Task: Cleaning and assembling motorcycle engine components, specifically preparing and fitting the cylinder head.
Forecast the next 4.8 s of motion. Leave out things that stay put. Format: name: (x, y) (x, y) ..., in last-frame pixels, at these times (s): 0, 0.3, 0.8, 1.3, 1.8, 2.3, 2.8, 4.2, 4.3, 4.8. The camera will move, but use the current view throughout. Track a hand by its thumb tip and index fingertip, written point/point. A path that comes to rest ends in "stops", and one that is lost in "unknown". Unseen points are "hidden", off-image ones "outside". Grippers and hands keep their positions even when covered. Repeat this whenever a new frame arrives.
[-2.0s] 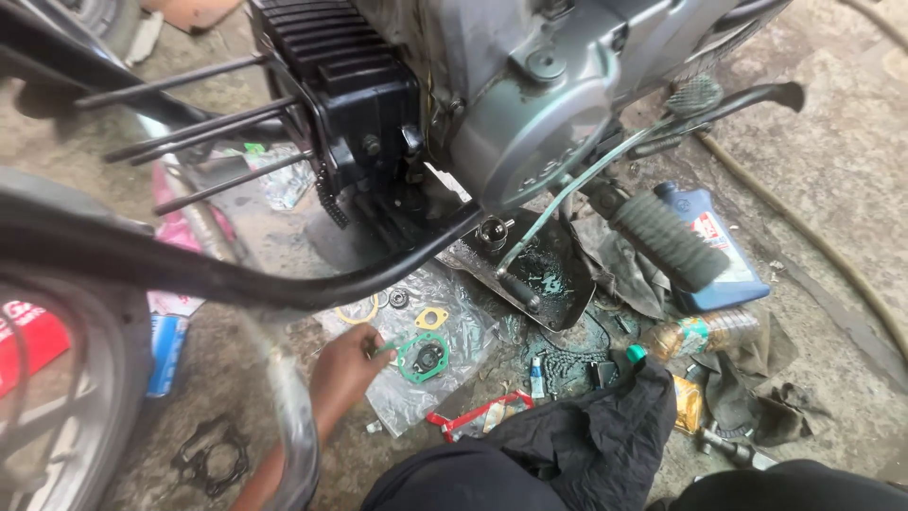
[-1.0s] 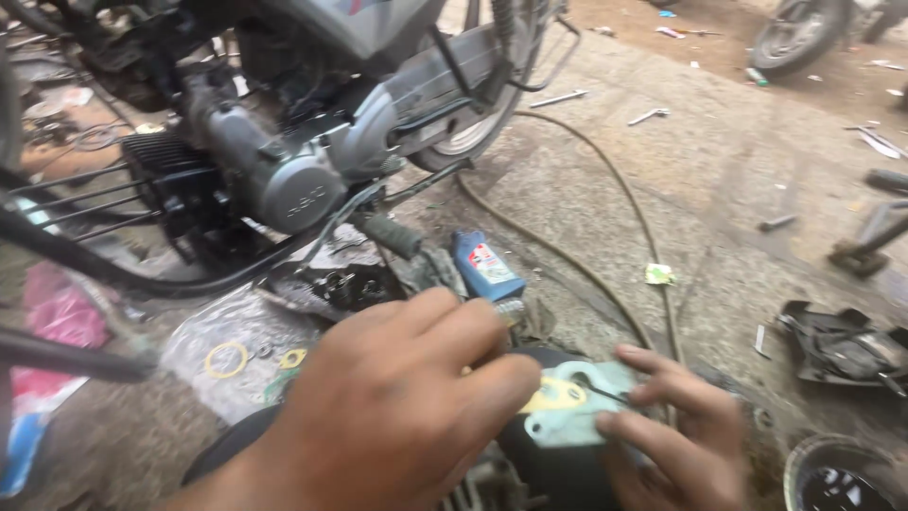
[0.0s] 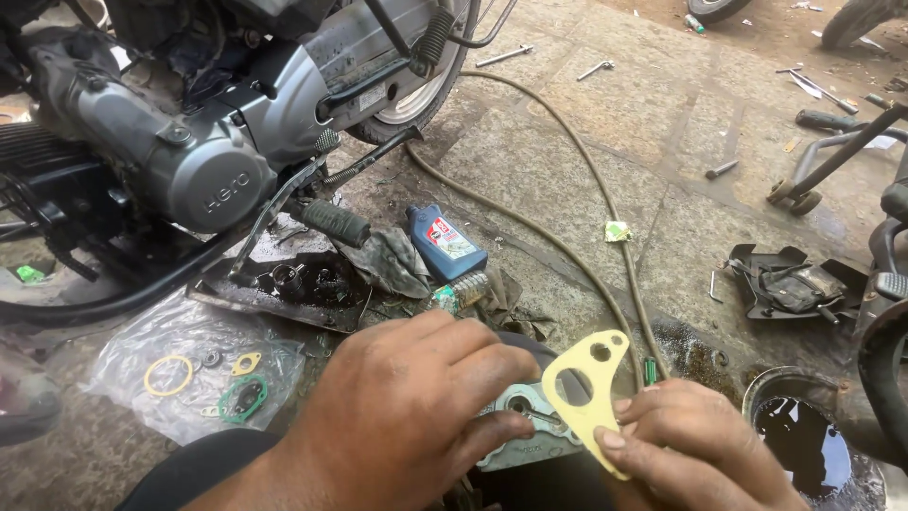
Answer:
yellow triangular gasket: (590, 390) (563, 410) (543, 407) (544, 423) stops
finned metal side cover: (528, 426) (528, 431) (535, 442) (538, 440) (537, 440) (534, 443) (534, 440) stops
left hand: (527, 441)/(526, 377) (505, 405)/(525, 386) (493, 376)/(511, 353) (511, 474)/(510, 387) (514, 462)/(519, 384) (503, 442)/(526, 386) (501, 436)/(520, 388) (502, 497)/(524, 381) stops
right hand: (592, 452)/(609, 432) (599, 446)/(618, 418) (611, 433)/(602, 399) (596, 468)/(594, 429) (592, 480)/(593, 424) (591, 479)/(581, 433) (594, 467)/(592, 442) (599, 452)/(592, 406) (603, 455)/(595, 407) (594, 470)/(599, 433)

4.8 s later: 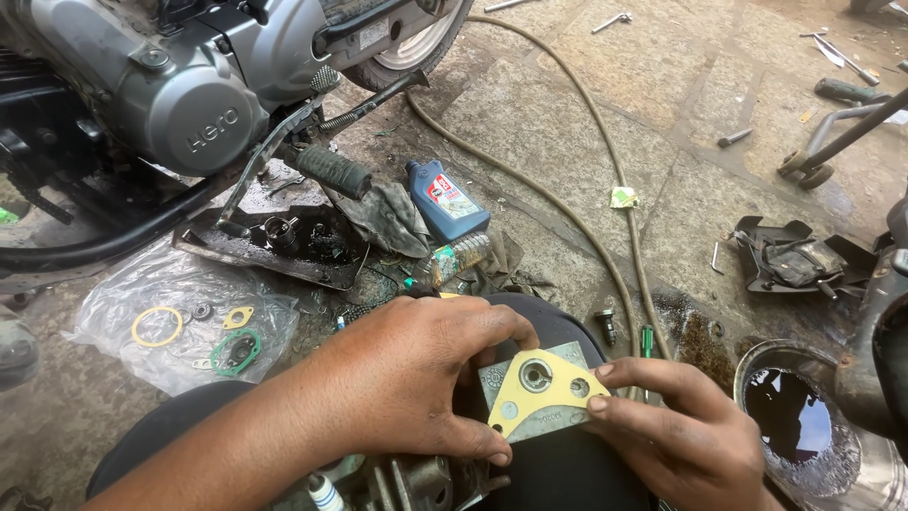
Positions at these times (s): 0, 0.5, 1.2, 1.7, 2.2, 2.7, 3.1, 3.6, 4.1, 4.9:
finned metal side cover: (542, 400) (538, 391) (338, 341) (335, 448) (337, 492) (348, 496) (354, 496) outside outside outside
cylinder head with spark plug: (411, 484) (411, 484) (411, 484) (411, 484) (411, 484) (411, 484) outside outside outside outside
left hand: (500, 462)/(525, 345) (496, 457)/(517, 341) (334, 365)/(336, 373) (279, 443)/(286, 456) (281, 487)/(277, 495) (288, 479)/(277, 503) (302, 481)/(292, 497) outside outside outside
right hand: (587, 433)/(596, 397) (603, 414)/(609, 382) (430, 316)/(408, 286) (388, 375)/(382, 362) (405, 414)/(400, 404) (420, 434)/(418, 411) outside/(404, 390) outside/(418, 498) outside/(417, 481) (464, 505)/(409, 461)

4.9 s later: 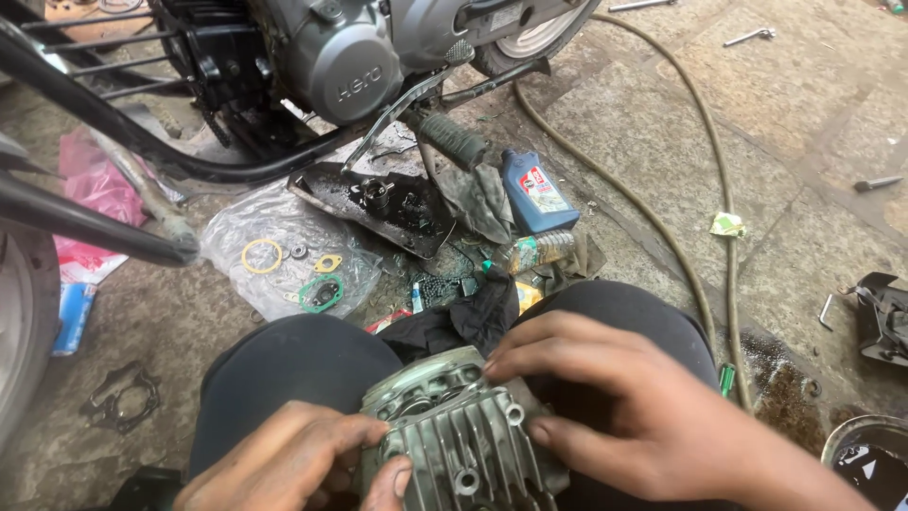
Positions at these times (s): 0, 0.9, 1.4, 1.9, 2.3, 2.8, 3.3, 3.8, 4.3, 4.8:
cylinder head with spark plug: (451, 440) (456, 451) (432, 473) (425, 479) (417, 487) (421, 493) (417, 505) outside stops
left hand: (394, 460)/(374, 437) (373, 477)/(427, 419) outside/(422, 413) outside/(427, 422) outside/(419, 419) (440, 510)/(409, 407) outside/(417, 395) (372, 483)/(402, 435) (381, 476)/(392, 444) (382, 478)/(394, 435)
right hand: (539, 427)/(496, 375) (519, 416)/(495, 388) (529, 421)/(498, 390) (539, 418)/(504, 383) (518, 469)/(482, 389) (510, 462)/(478, 389) (523, 510)/(478, 387) (528, 499)/(483, 392) outside/(467, 404) (517, 498)/(464, 399)

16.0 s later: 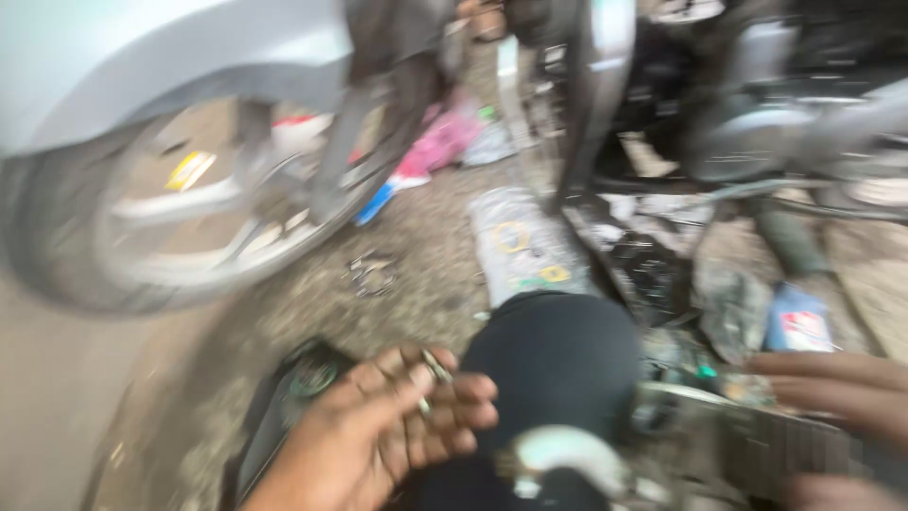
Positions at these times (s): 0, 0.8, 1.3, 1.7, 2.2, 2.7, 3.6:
finned metal side cover: hidden (817, 456) (785, 493) (785, 499) (778, 499) (776, 496) (907, 444)
cylinder head with spark plug: hidden (782, 485) outside outside outside outside (879, 473)
small metal bolts: (433, 372) (841, 434) hidden hidden hidden hidden hidden
left hand: (418, 371)/(452, 357) outside/(734, 373) outside/(704, 392) outside/(735, 401) outside/(724, 402) outside/(724, 396) (907, 417)/(868, 296)

